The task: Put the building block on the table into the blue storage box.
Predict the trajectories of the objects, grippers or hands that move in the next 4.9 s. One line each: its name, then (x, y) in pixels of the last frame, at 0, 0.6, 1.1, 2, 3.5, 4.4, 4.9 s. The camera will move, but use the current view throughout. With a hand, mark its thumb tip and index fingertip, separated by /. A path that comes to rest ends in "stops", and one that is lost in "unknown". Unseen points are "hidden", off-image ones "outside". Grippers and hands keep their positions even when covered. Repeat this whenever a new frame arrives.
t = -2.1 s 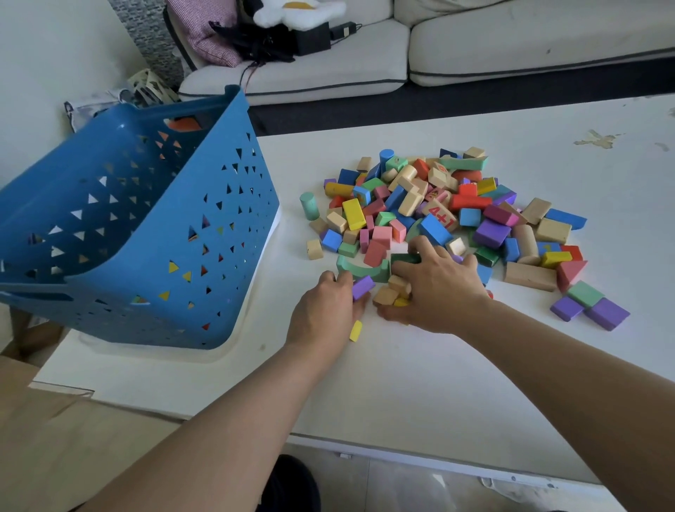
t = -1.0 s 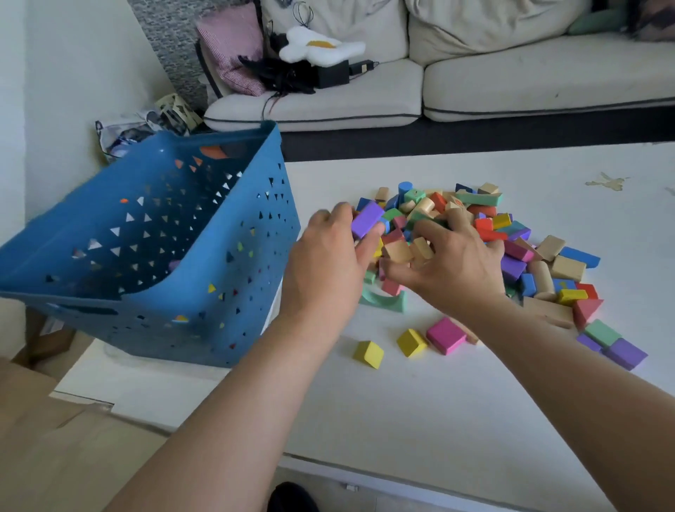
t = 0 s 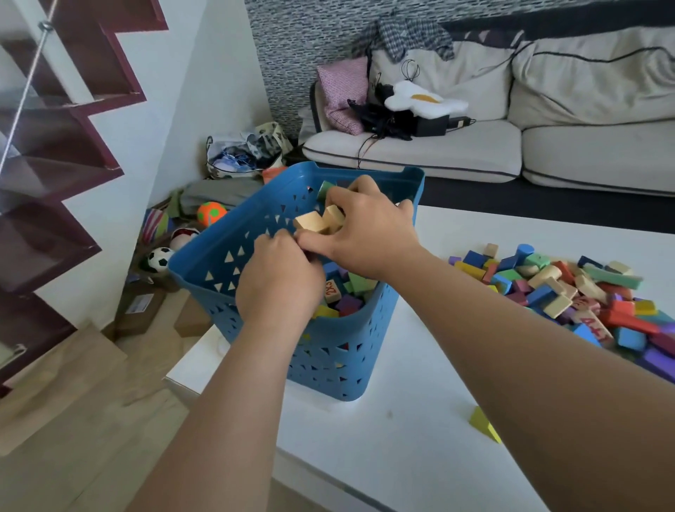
mint green arch block: (493, 361) (493, 361) (493, 361) (493, 361) (474, 365) (474, 374) (468, 348)
handful of pink-red blocks: (513, 340) (513, 340) (513, 340) (513, 340) (525, 379) (517, 376) (535, 347)
left hand: (302, 244)/(291, 250) (314, 224)/(310, 202) (491, 236)/(491, 212) (514, 396)/(485, 294) (504, 389)/(470, 334) (498, 383)/(463, 352) (497, 360)/(468, 346)
right hand: (294, 230)/(322, 213) (342, 190)/(344, 197) (560, 267)/(558, 256) (506, 369)/(522, 288) (511, 376)/(509, 358) (515, 374)/(515, 368) (530, 357)/(536, 350)

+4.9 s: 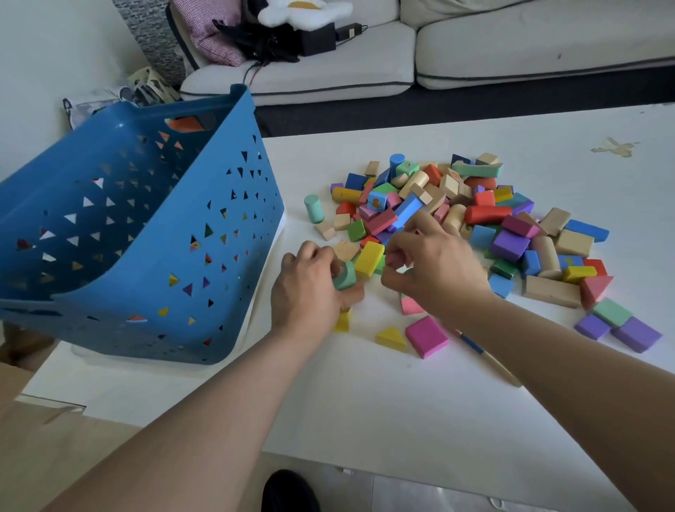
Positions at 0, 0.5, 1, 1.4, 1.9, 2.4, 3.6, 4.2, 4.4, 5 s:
mint green arch block: (345, 276) (193, 69) (68, 177) hidden hidden hidden hidden hidden hidden hidden
handful of pink-red blocks: (397, 259) (341, 167) (96, 138) hidden hidden hidden hidden hidden hidden hidden
handful of magenta and yellow blocks: (422, 337) (422, 337) (422, 337) (422, 337) (422, 337) (422, 337) (433, 344) (414, 336) (384, 330) (367, 319)
handful of plain wood and blue blocks: (480, 350) (480, 350) (480, 350) (480, 350) (480, 350) (480, 350) (468, 325) (463, 318) (442, 321) (395, 288)
left hand: (363, 281)/(333, 274) (244, 60)/(194, 110) (99, 164)/(44, 157) (73, 120)/(60, 84) (352, 301)/(351, 248) (422, 368)/(412, 314) (442, 354)/(433, 335) (415, 344)/(414, 313) (389, 342)/(375, 301) (394, 328)/(366, 301)
right hand: (388, 269)/(393, 262) (323, 174)/(324, 172) (76, 147)/(97, 140) (150, 90)/(173, 95) (412, 247)/(423, 218) (497, 352)/(494, 292) (454, 314)/(465, 295) (444, 350)/(478, 281) (421, 332)/(454, 298) (375, 290)/(401, 268)

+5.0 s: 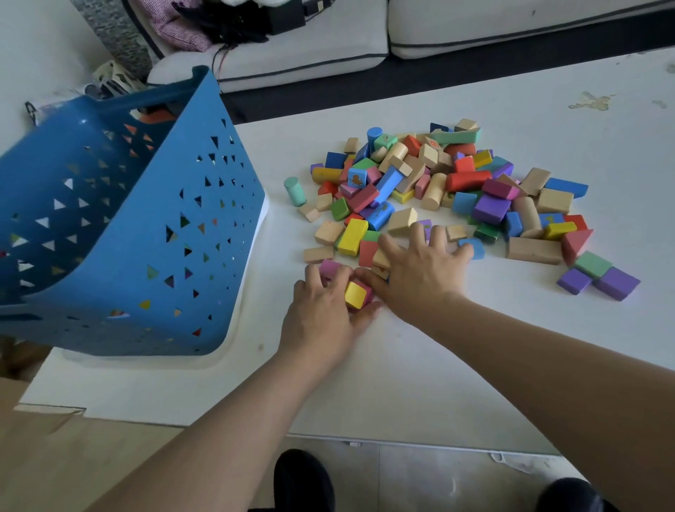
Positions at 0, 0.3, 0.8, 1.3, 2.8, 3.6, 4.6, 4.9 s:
handful of magenta and yellow blocks: (356, 295) (348, 290) (335, 288) (330, 272) (53, 187) hidden hidden hidden
handful of plain wood and blue blocks: (382, 263) (375, 265) (367, 273) (359, 266) hidden hidden hidden hidden
handful of yellow, green and maroon blocks: (353, 235) (353, 235) (353, 235) (353, 235) (353, 235) (353, 235) (365, 237) (356, 260)
handful of blocks with a blue rounded block: (380, 215) (380, 215) (380, 215) (380, 215) (380, 215) (380, 215) (380, 215) (385, 241)
left hand: (383, 301)/(353, 278) (363, 293)/(340, 269) (350, 286)/(311, 259) (341, 267)/(311, 258) (47, 172)/(3, 178) (323, 184)/(312, 148) (391, 240)/(367, 190) (374, 266)/(358, 228)
right hand: (361, 265)/(387, 242) (360, 267)/(372, 246) (358, 278)/(362, 249) (351, 266)/(359, 247) outside/(31, 110) (389, 190)/(403, 175) (394, 257)/(377, 195) (390, 260)/(380, 226)

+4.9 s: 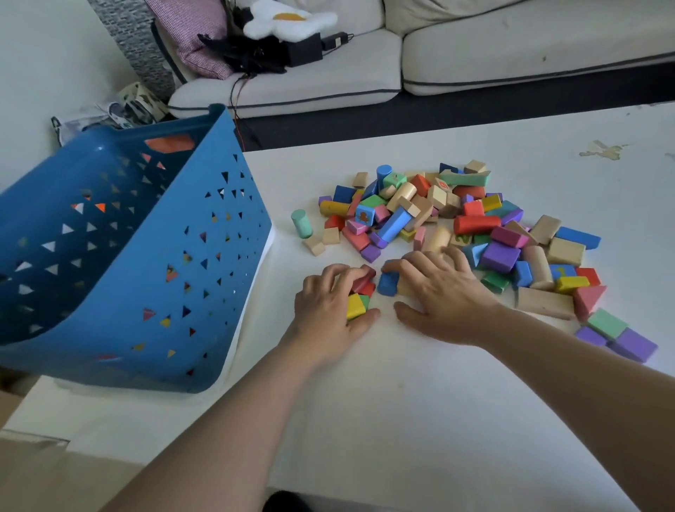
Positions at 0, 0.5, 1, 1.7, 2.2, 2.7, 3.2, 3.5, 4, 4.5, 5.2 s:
handful of yellow, green and maroon blocks: (359, 299) (342, 318) (352, 302) (166, 139) outside hidden hidden hidden hidden hidden hidden
handful of blocks with a blue rounded block: (389, 282) (400, 291) (394, 276) (262, 102) (29, 134) hidden hidden hidden hidden hidden hidden
small red block: hidden (365, 296) (365, 296) (365, 296) (365, 296) (365, 296) (365, 296) (367, 290) (370, 280) (373, 270) hidden
green-edged square block: hidden hidden hidden hidden hidden (499, 436) (499, 436) (499, 436) (491, 316) hidden hidden
handful of blocks with a long blue block: (393, 225) (393, 225) (393, 225) (393, 225) (393, 225) (393, 225) (393, 225) (393, 225) (393, 225) (393, 225) (400, 243)
handful of red and light blue blocks: (476, 232) (476, 232) (476, 232) (476, 232) (476, 232) (476, 232) (476, 232) (476, 232) (476, 232) (476, 232) (444, 253)
left hand: (377, 308)/(363, 266) (373, 325)/(320, 276) (363, 304)/(336, 283) (212, 127)/(204, 132) outside/(20, 184) (74, 153)/(60, 142) (356, 230)/(351, 200) (391, 289)/(393, 262) (377, 298)/(382, 274) (381, 266)/(357, 237) (408, 245)/(401, 208)
right hand: (394, 303)/(385, 267) (382, 300)/(394, 279) (377, 280)/(399, 263) (217, 86)/(263, 84) outside/(50, 168) (147, 112)/(164, 116) (446, 216)/(440, 221) (502, 486)/(487, 408) (492, 317)/(482, 300) (461, 296)/(465, 273) (426, 270)/(437, 221)

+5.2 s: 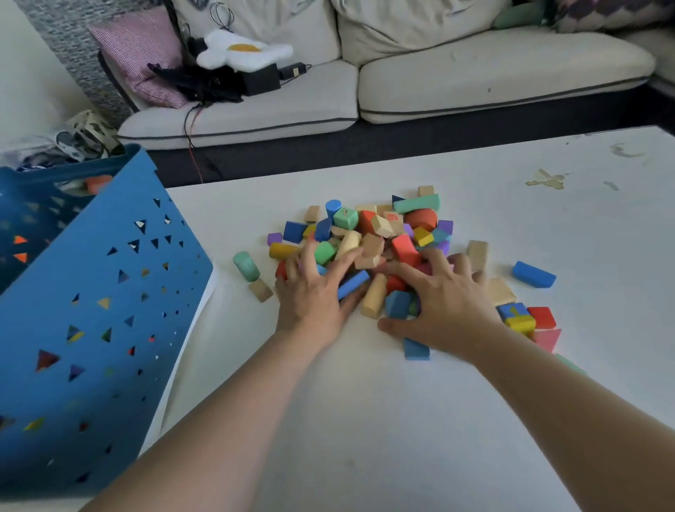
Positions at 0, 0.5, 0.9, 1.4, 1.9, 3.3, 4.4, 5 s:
handful of blocks with a long blue block: (352, 284) (330, 331) (319, 318) (276, 257) outside hidden hidden hidden
handful of red and light blue blocks: (398, 293) (376, 326) (380, 310) (368, 263) (70, 206) hidden hidden hidden
handful of blue, green and wood blocks: hidden hidden hidden (404, 373) (404, 373) (404, 373) (404, 373) (387, 369)
handful of long plain wood blocks: hidden (491, 336) (491, 336) (491, 336) (491, 336) (491, 336) (491, 336) (440, 347)
left hand: (360, 286)/(350, 246) (333, 340)/(317, 314) (328, 324)/(307, 312) (287, 256)/(267, 266) outside outside (336, 409)/(297, 349) (421, 477)/(351, 330)
right hand: (377, 318)/(387, 261) (359, 362)/(348, 304) (378, 331)/(357, 299) (356, 278)/(347, 238) outside outside (538, 428)/(503, 302) (488, 404)/(438, 317)

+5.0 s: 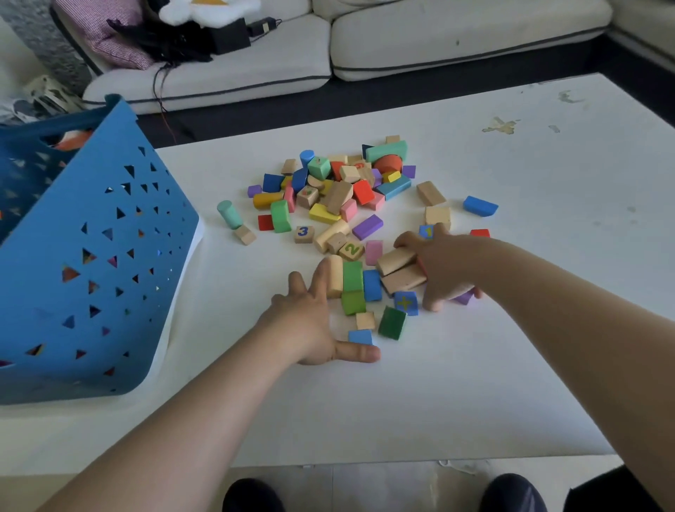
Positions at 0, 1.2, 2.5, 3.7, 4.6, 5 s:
handful of blue, green and wood blocks: (353, 279) (325, 271) (297, 250) hidden hidden hidden
handful of long plain wood blocks: (402, 270) (349, 283) (352, 231) (24, 248) hidden hidden
left hand: (380, 355)/(325, 257) (332, 296)/(323, 234) (317, 262)/(292, 234) outside (295, 253)/(290, 207) (356, 380)/(348, 294)
right hand: (435, 304)/(399, 243) (347, 309)/(344, 268) (353, 257)/(347, 236) outside (378, 230)/(376, 198) (433, 349)/(403, 279)

